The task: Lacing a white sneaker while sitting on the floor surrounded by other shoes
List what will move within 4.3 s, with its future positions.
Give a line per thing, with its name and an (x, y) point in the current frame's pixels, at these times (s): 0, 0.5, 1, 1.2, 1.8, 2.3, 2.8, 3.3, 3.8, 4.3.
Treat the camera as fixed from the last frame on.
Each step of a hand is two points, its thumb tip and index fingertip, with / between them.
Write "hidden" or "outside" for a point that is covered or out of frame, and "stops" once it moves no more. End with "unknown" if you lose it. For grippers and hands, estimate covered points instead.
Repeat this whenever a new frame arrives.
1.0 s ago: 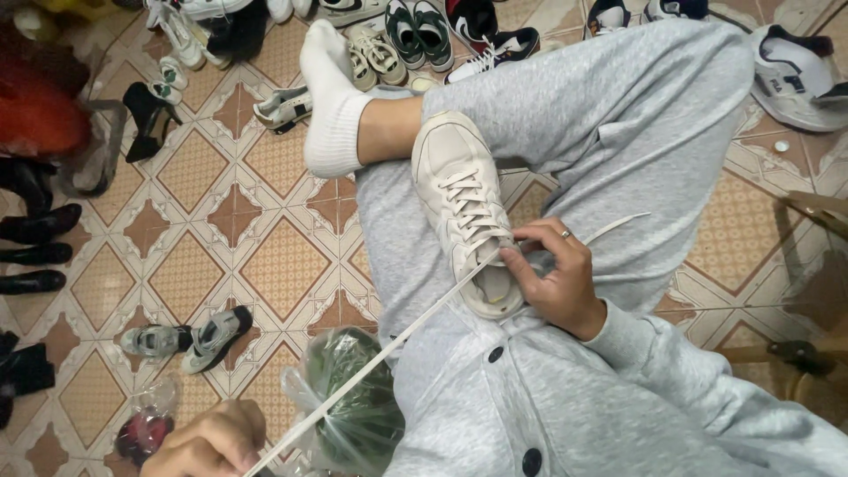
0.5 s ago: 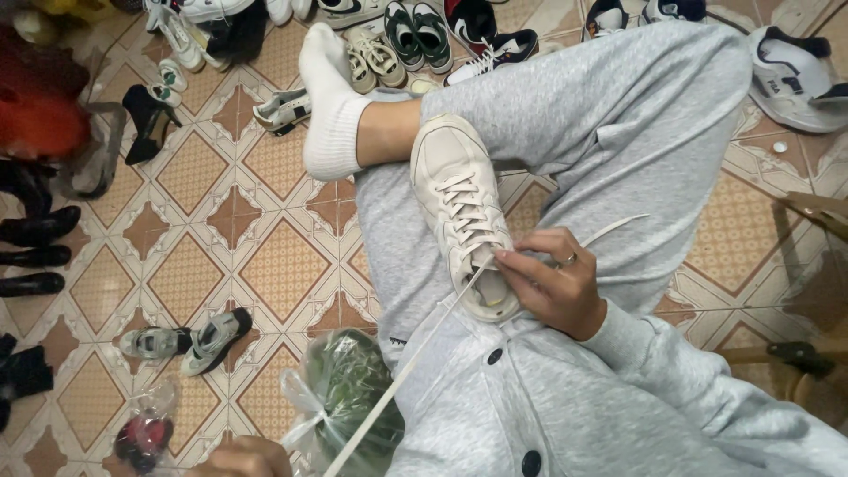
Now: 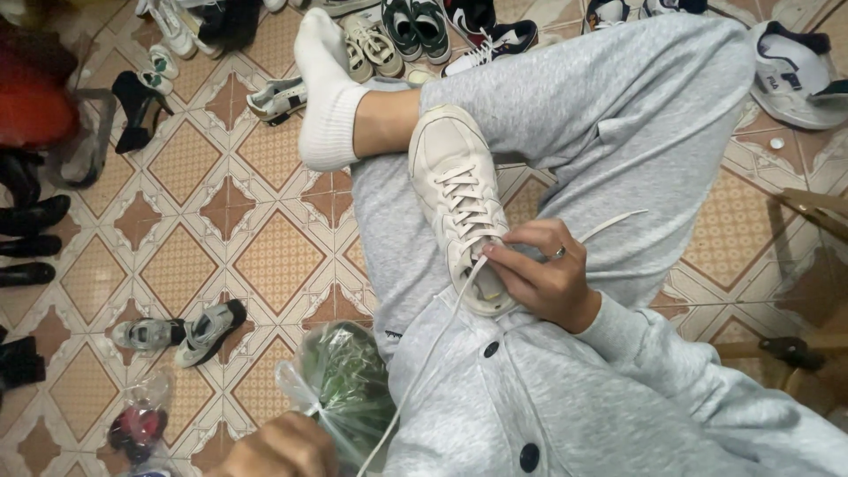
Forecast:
white sneaker: (458, 208) (460, 209) (463, 212) (459, 218) (451, 226) (455, 219) (454, 222) (453, 214) stops
white shoelace: (478, 262) (503, 259) (494, 253) (483, 253) (467, 219) (479, 220) (480, 220) (495, 207) (497, 210) (491, 224)
left hand: (312, 458)/outside (485, 268)/(493, 252) (478, 274)/(486, 273) (464, 274)/(472, 275) (486, 219)/(481, 154) (486, 260)/(454, 202) (437, 195)/(440, 177) (492, 239)/(482, 200) (492, 248)/(491, 216) (496, 256)/(476, 227)
right hand: (488, 254)/(485, 248) (505, 255)/(503, 250) (521, 259)/(523, 254) (512, 272)/(512, 269) (462, 231)/(472, 233) (463, 210)/(466, 210) (475, 208)/(484, 226) (482, 205)/(497, 233) (490, 202)/(500, 227) (491, 186)/(497, 217)

